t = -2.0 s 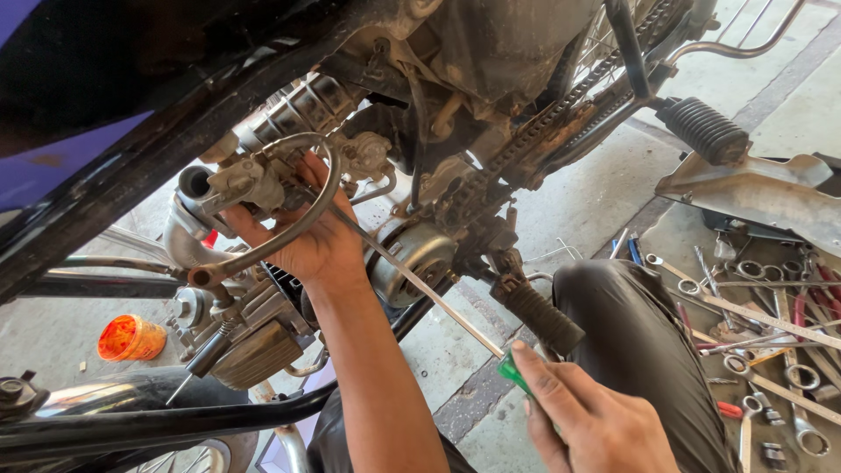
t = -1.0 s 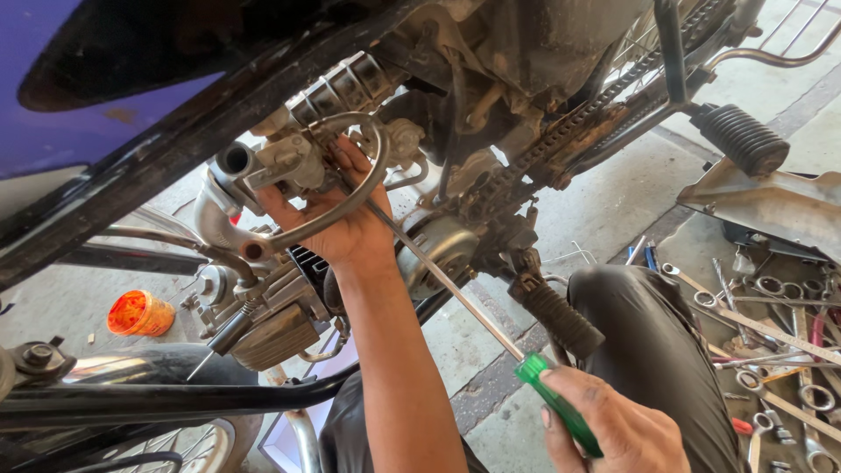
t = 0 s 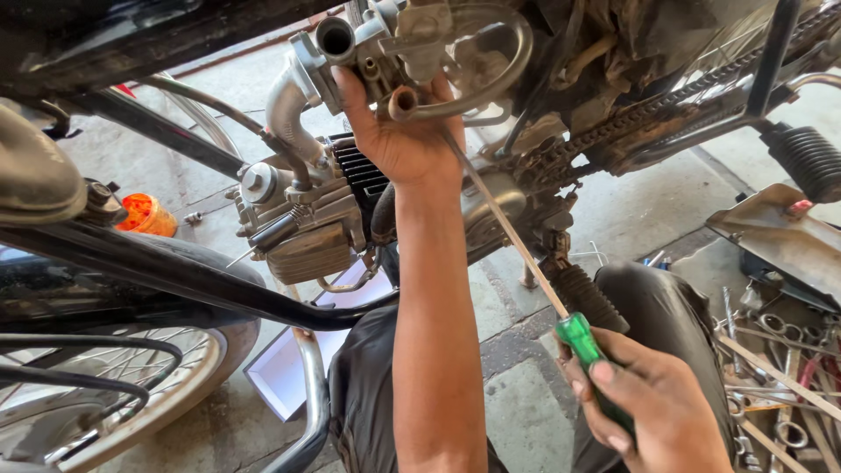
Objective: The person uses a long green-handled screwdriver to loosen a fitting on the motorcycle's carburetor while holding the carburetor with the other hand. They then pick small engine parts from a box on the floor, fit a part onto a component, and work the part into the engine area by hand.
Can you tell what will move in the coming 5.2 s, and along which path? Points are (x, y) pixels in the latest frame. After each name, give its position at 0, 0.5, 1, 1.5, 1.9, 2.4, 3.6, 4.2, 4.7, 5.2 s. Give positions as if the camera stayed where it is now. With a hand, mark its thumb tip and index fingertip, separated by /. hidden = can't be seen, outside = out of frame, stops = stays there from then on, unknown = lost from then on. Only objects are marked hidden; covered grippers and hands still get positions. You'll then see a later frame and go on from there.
long green-handled screwdriver: (526, 256) (525, 251) (527, 258) (526, 264) (514, 259) (511, 271) hidden (469, 333) stops
left hand: (341, 81)/(376, 52) (347, 83)/(373, 57) (344, 78)/(371, 50) (343, 81)/(363, 49) (337, 85)/(359, 46) (336, 83)/(357, 47) (462, 275)/(457, 237) outside/(374, 452) (409, 464)/(391, 437) outside
right hand: (600, 368)/(568, 339) (576, 357)/(582, 319) (597, 339)/(543, 340) (585, 376)/(599, 319) (579, 374)/(584, 315) (589, 369)/(558, 326) unknown

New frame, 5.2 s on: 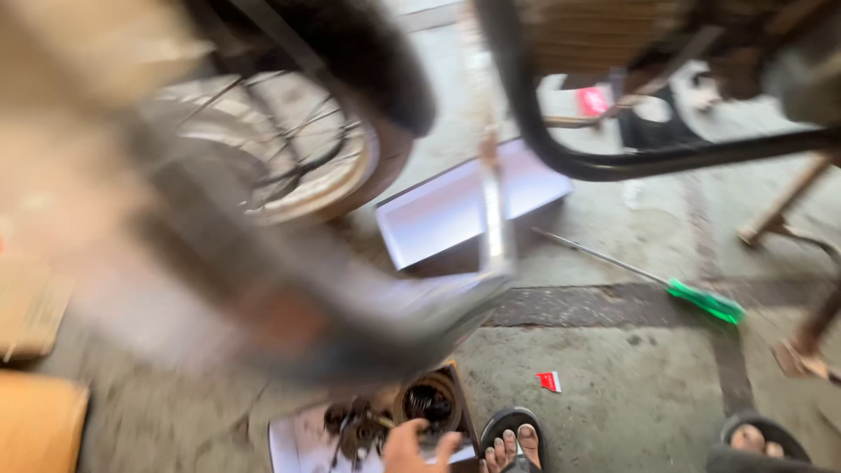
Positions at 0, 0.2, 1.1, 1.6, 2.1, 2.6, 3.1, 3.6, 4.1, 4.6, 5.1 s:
white cardboard box of engine parts: (372, 427) (365, 439) (559, 355) stops
black oval flange spacer: hidden hidden hidden hidden (640, 372) (640, 381) (624, 371) (632, 372) (635, 383) (642, 423) (661, 414)
small black toothed gear: hidden (522, 317) (522, 317) (522, 317) (522, 317) (522, 317) (522, 317) (522, 317) (522, 317) (522, 317) (505, 334)
left hand: (458, 430)/(424, 415) (474, 399)/(462, 396) (564, 331)/(554, 310) (526, 398)/(514, 382) (586, 386)/(577, 369) (636, 398)/(633, 360) (649, 391)/(615, 334) (623, 360)/(625, 346) (631, 381)/(638, 363) (506, 352)/(491, 324) (491, 347)/(490, 343)
right hand: outside/(431, 435) outside (724, 355)/(711, 306) (661, 408)/(660, 396) (668, 380)/(678, 381) (673, 397)/(683, 391) (647, 403)/(653, 385) (652, 395)/(659, 379) (649, 403)/(644, 400) (676, 426)/(667, 423) (690, 419)/(685, 419)

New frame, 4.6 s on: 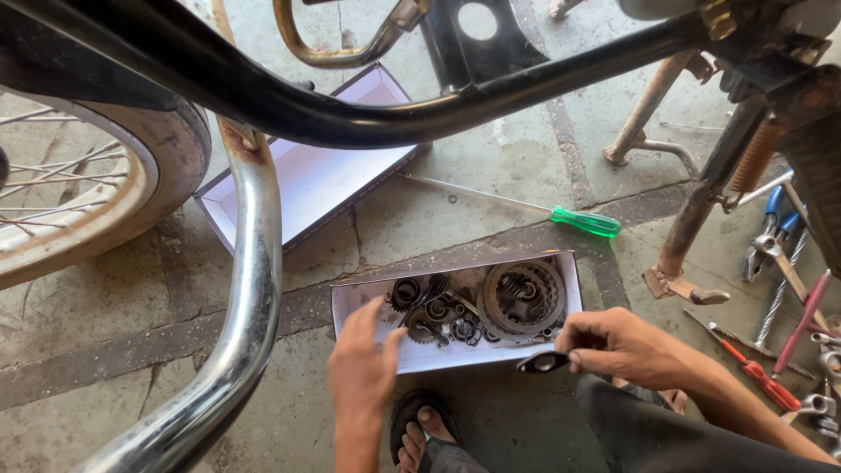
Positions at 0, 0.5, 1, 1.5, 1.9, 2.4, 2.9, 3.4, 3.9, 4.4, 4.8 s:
black oval flange spacer: (543, 361) (557, 348) (551, 337) (569, 331) (574, 324) (575, 321) (572, 317) (577, 321) (570, 319) (569, 311) (567, 312)
stack of clutch plate rings: (522, 296) (522, 296) (522, 296) (505, 307) (403, 306) (394, 305) (404, 307) stops
small black toothed gear: (405, 293) (399, 307) (369, 324) (369, 324) (369, 324) (369, 324) (369, 324) hidden hidden hidden hidden
dark round gear: hidden hidden hidden hidden (479, 304) (479, 304) (466, 295) (449, 283) (454, 275) stops
left hand: (401, 329)/(380, 303) (390, 322)/(388, 318) (498, 332)/(515, 306) (478, 333)/(477, 323) (375, 336)/(378, 319) (364, 316)/(355, 291) (487, 325)/(494, 311) (430, 310)/(435, 302) (504, 301)/(504, 302) (469, 295)/(484, 292) (464, 309)/(478, 302)
right hand: (571, 357)/(564, 354) (583, 347)/(579, 347) (585, 342)/(580, 339) (604, 334)/(599, 332) (606, 326)/(601, 326) (606, 326)/(602, 327) (603, 323)/(600, 323) (606, 326)/(606, 329) (598, 327)/(600, 327) (597, 318)/(592, 319) (598, 321)/(592, 322)

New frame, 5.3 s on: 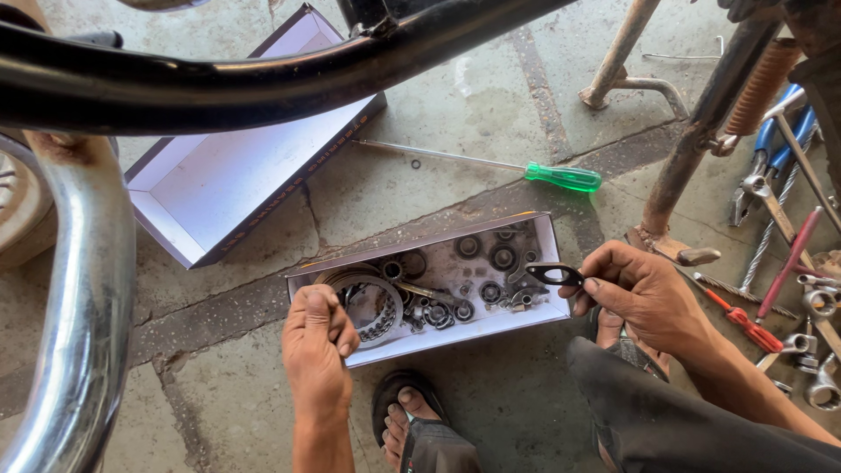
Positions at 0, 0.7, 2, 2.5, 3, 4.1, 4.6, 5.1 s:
black oval flange spacer: (555, 273) (561, 269) (562, 270) (560, 287) (552, 320) (531, 302) hidden hidden
small metal bolt: hidden hidden (492, 273) (444, 262) (461, 299) (499, 306) (507, 303) (507, 300)
left hand: (312, 291)/(335, 306) (435, 302)/(433, 302) (479, 280)/(482, 273) (439, 259)/(450, 241) (461, 301)/(466, 289) (499, 315)/(492, 305) (499, 310)/(501, 305) (502, 316)/(500, 302)
right hand: (590, 283)/(584, 279) (596, 280)/(590, 277) (599, 282)/(591, 279) (592, 289)/(584, 281) (553, 285)/(544, 299) (510, 304)/(504, 296) (514, 298)/(509, 294) (521, 291)/(514, 287)

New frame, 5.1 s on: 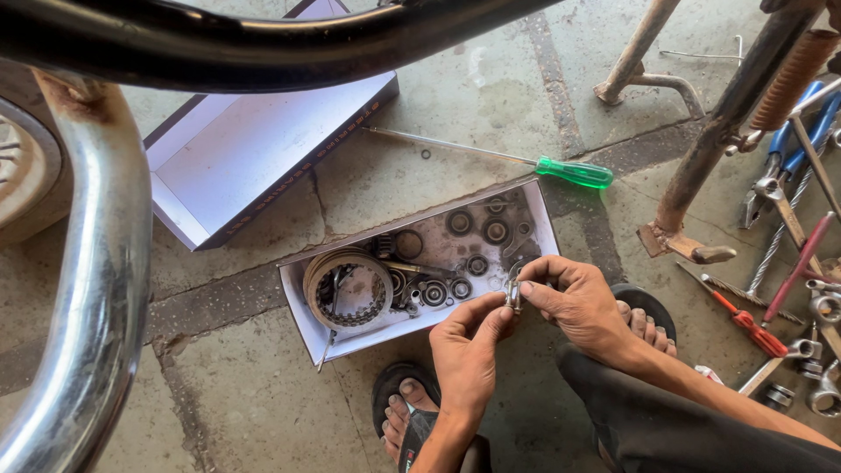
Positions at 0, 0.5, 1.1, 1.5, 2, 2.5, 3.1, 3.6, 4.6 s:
black oval flange spacer: hidden hidden hidden (547, 321) (528, 278) hidden hidden hidden hidden
stack of clutch plate rings: (347, 290) (347, 290) (347, 290) (347, 290) (347, 290) (355, 303) (348, 302) (344, 305) (346, 310)
metal shaft with gear: (409, 267) (409, 267) (409, 267) (409, 267) (396, 255) (385, 243) (368, 241) (341, 250) (392, 253)
small metal bolt: (513, 296) (514, 293) (519, 297) (533, 304) hidden hidden hidden hidden hidden
flat toothed sprocket: (396, 285) (396, 285) (396, 285) (396, 285) (396, 285) (396, 285) (396, 285) (391, 298) (506, 240)
left hand: (507, 311)/(506, 297) (507, 312)/(507, 301) (511, 314)/(513, 302) (542, 327)/(531, 307) (405, 296)/(420, 271) (386, 254)/(385, 237) (375, 248)/(375, 226) (357, 250)/(360, 236) (415, 297)/(428, 280)
right hand: (527, 288)/(520, 283) (528, 285)/(521, 279) (531, 286)/(524, 280) (530, 279)/(522, 292) (510, 282)/(506, 268) (502, 286)/(497, 270) (469, 271)/(466, 263) (433, 288)/(396, 273) (568, 315)/(549, 309)

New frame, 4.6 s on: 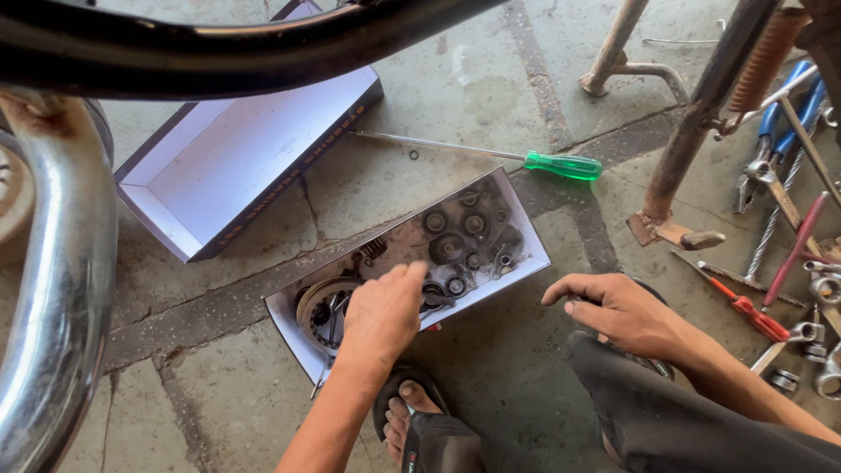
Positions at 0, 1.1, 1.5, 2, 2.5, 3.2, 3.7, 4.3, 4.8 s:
black oval flange spacer: hidden hidden hidden hidden (552, 301) (556, 262) (558, 242) (506, 290) (506, 113)
small metal bolt: hidden hidden hidden (500, 286) (457, 288) (513, 249) hidden hidden hidden
left hand: (411, 297)/(424, 280) (444, 256)/(461, 246) (464, 283)/(465, 265) (492, 272)/(498, 272) (453, 289)/(464, 268) (509, 251)/(512, 239) (460, 248)/(465, 231) (425, 207)/(452, 224) (501, 139)/(522, 129)
right hand: (565, 307)/(546, 303) (575, 292)/(557, 290) (568, 287)/(550, 282) (553, 306)/(535, 291) (547, 301)/(523, 278) (563, 251)/(554, 244) (571, 237)/(567, 231) (514, 303)/(500, 286) (601, 140)/(621, 75)

